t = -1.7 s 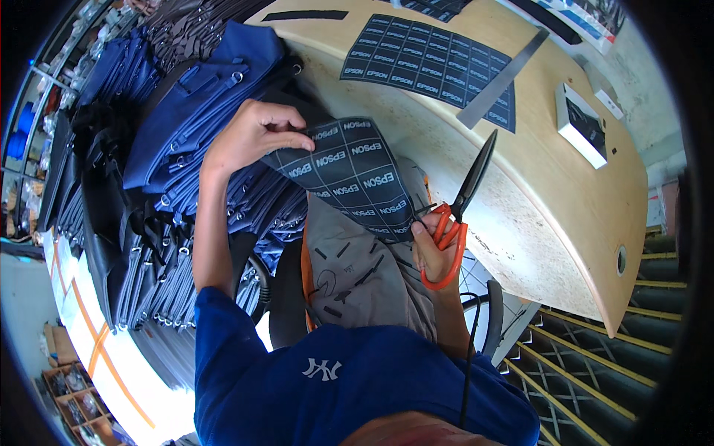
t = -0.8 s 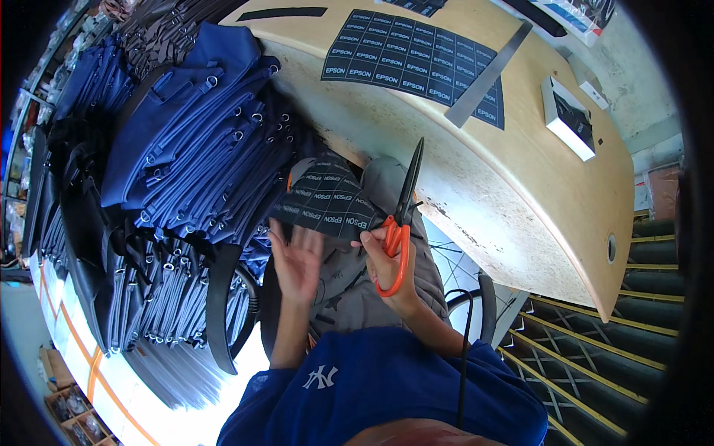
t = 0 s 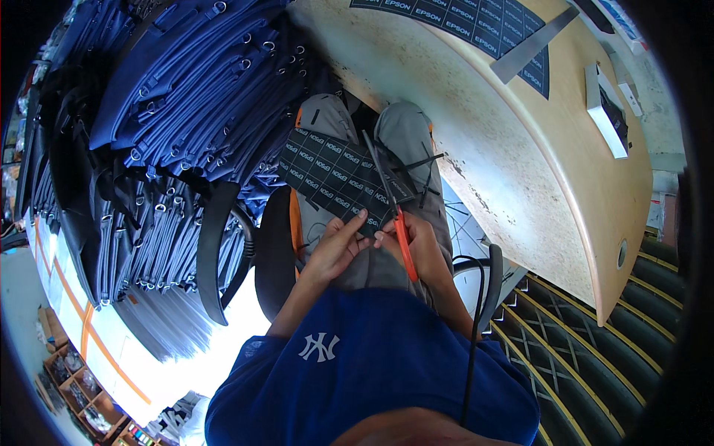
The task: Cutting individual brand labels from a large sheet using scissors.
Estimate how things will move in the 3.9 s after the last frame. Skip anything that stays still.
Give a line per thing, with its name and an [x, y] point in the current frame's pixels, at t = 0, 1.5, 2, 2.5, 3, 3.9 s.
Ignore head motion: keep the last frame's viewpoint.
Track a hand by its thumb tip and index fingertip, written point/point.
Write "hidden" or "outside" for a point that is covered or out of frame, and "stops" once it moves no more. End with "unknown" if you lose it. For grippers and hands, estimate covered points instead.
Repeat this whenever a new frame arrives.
orange-handled scissors: [396, 209] [422, 219] [420, 189] [419, 267] [412, 254] [402, 230]
black EPSON label sheet: [334, 178] [340, 181] [346, 183] [344, 172] [344, 165] [341, 172]
left hand: [361, 214]/[371, 210] [364, 201]/[373, 206] [375, 217]/[374, 217] [376, 198]/[374, 193] [364, 196]/[367, 198] [375, 197]/[378, 193]
right hand: [379, 235]/[385, 234] [402, 239]/[409, 238] [398, 212]/[408, 209] [415, 293]/[430, 287] [406, 280]/[419, 278] [405, 244]/[391, 254]

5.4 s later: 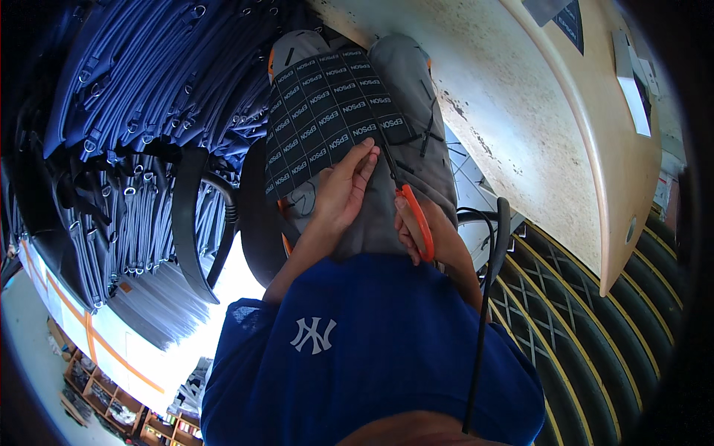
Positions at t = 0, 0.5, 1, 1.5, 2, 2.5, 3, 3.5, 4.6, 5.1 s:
orange-handled scissors: [399, 185] [399, 185] [397, 176] [395, 170] [395, 169] [392, 167] [393, 160] [392, 159] [398, 150] [398, 149]
left hand: [363, 146]/[369, 141] [365, 147]/[370, 144] [367, 152]/[373, 150] [366, 154]/[373, 152] [367, 154]/[373, 152] [364, 155]/[370, 152] [368, 160]/[372, 157] [369, 161]/[372, 158] [375, 170]/[384, 171] [378, 172]/[387, 177]
right hand: [398, 200]/[405, 231] [405, 198]/[398, 221] [405, 188]/[395, 213] [400, 177]/[392, 209] [396, 176]/[397, 214] [393, 177]/[392, 210] [398, 168]/[390, 202] [392, 169]/[392, 207] [399, 154]/[389, 194] [397, 152]/[391, 202]

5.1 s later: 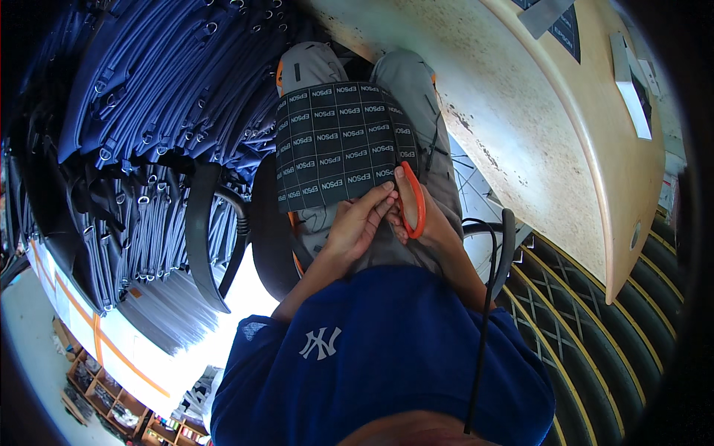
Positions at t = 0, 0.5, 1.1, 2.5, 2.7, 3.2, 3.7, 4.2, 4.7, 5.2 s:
orange-handled scissors: [403, 164] [402, 162] [407, 155] [399, 159] [397, 157] [422, 174] [414, 173] [412, 178] [409, 174] [413, 181]
black EPSON label sheet: [340, 143] [340, 143] [344, 153] [333, 165] [334, 167] [331, 166] [327, 164] stops
left hand: [384, 187]/[392, 190] [380, 189]/[387, 188] [390, 204]/[395, 200] [375, 215]/[381, 210] [375, 220]/[380, 215] [366, 219]/[368, 211] [348, 214]/[348, 203] [342, 211]/[343, 216] [337, 211]/[339, 223] [337, 212]/[340, 212]
right hand: [402, 167]/[397, 215] [401, 167]/[395, 209] [412, 158]/[388, 188] [403, 158]/[394, 203] [401, 157]/[400, 204] [424, 180]/[420, 210] [422, 178]/[410, 211] [420, 196]/[411, 212] [422, 185]/[410, 212] [424, 187]/[417, 221]

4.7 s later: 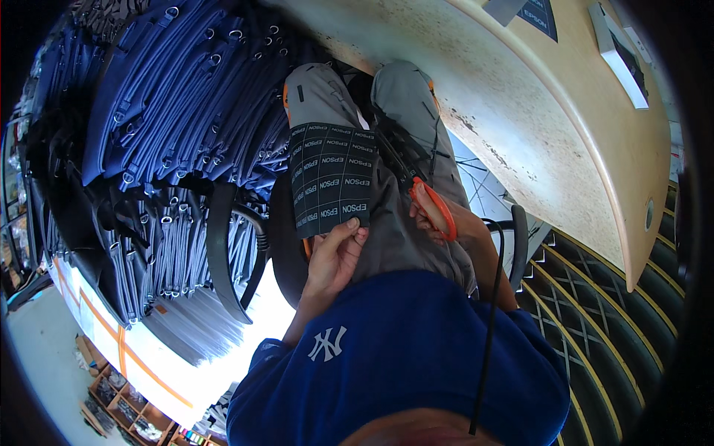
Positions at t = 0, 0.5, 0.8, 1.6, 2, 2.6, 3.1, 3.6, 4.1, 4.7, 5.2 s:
orange-handled scissors: [413, 180] [418, 186] [413, 180] [412, 171] [411, 174] [419, 168] [419, 166] [436, 169] [455, 168] [463, 173] [417, 157]
black EPSON label sheet: [331, 178] [330, 178] [332, 179] [334, 180] [336, 179] [351, 176] [353, 176] [354, 178] [392, 185] stops
black EPSON label strip: [394, 151] [394, 151] [394, 151] [394, 151] [394, 151] [394, 151] [394, 151] [394, 151] [394, 151] [408, 155] [359, 107]
left hand: [345, 220]/[347, 230] [345, 220]/[347, 221] [344, 220]/[348, 227] [350, 223]/[353, 229] [348, 223]/[353, 231] [352, 225]/[356, 237] [355, 225]/[359, 237] [383, 226]/[389, 225] [369, 271]/[382, 253] [399, 137]/[396, 118] [338, 92]/[355, 72]
right hand: [425, 188]/[418, 217] [427, 190]/[426, 225] [423, 184]/[422, 220] [418, 173]/[414, 209] [417, 180]/[418, 214] [424, 172]/[421, 206] [423, 169]/[422, 207] [440, 172]/[434, 205] [464, 172]/[446, 201] [462, 185]/[447, 201] [386, 189]/[414, 174]

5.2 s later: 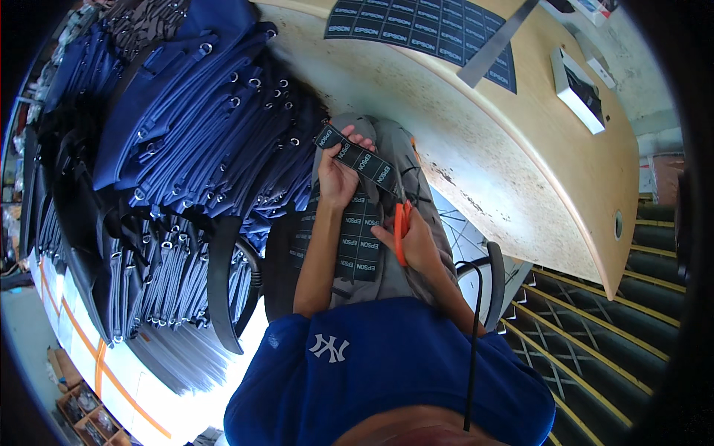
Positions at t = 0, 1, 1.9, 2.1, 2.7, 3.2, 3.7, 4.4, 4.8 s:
orange-handled scissors: [403, 203] [458, 179] [437, 192] [435, 221] [413, 258] [415, 257] [414, 258] [427, 249] [428, 207]
black EPSON label strip: [357, 157] [349, 200] [377, 221] [360, 209] [360, 235] [357, 234] [346, 244] [334, 241] [360, 240]
single black EPSON label: hidden hidden hidden hidden hidden hidden hidden [362, 187] [382, 179]
left hand: [339, 145]/[353, 128] [372, 181]/[398, 181] [379, 235]/[384, 187] [364, 231]/[366, 174] [357, 258]/[381, 202] [354, 258]/[375, 198] [351, 255]/[371, 197] [349, 246]/[361, 173] [373, 244]/[378, 168]
right hand: [376, 230]/[399, 219] [419, 210]/[439, 196] [419, 240]/[420, 214] [442, 281]/[425, 243] [426, 303]/[426, 276] [425, 289]/[421, 279] [420, 284]/[425, 281] [425, 289]/[431, 281] [416, 241]/[402, 234]

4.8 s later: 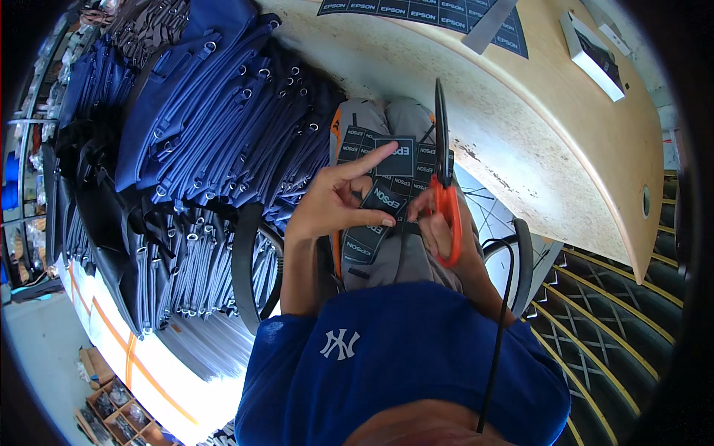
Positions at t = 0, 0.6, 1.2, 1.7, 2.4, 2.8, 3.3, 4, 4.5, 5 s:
orange-handled scissors: [444, 182] [437, 173] [453, 155] [450, 206] [443, 238] [444, 240] [444, 241] [445, 246] [449, 221] [470, 190]
black EPSON label strip: [373, 219] [386, 233] [400, 220] [391, 202] [391, 200] [394, 203] [378, 221] [379, 225] [396, 237] [409, 226]
left hand: [390, 222]/[390, 145] [400, 231]/[401, 150] [399, 223]/[403, 213] [384, 191]/[389, 197] [390, 190]/[387, 203] [393, 194]/[390, 207] [389, 195]/[390, 205] [394, 204]/[393, 212] [411, 219]/[406, 229] [405, 232]/[407, 234]
right hand: [432, 218]/[421, 212] [405, 208]/[411, 193] [422, 193]/[428, 182] [451, 262]/[436, 222] [461, 282]/[438, 253] [456, 275]/[441, 257] [440, 263]/[446, 264] [440, 264]/[453, 269] [431, 251]/[430, 241] [440, 212]/[442, 210]

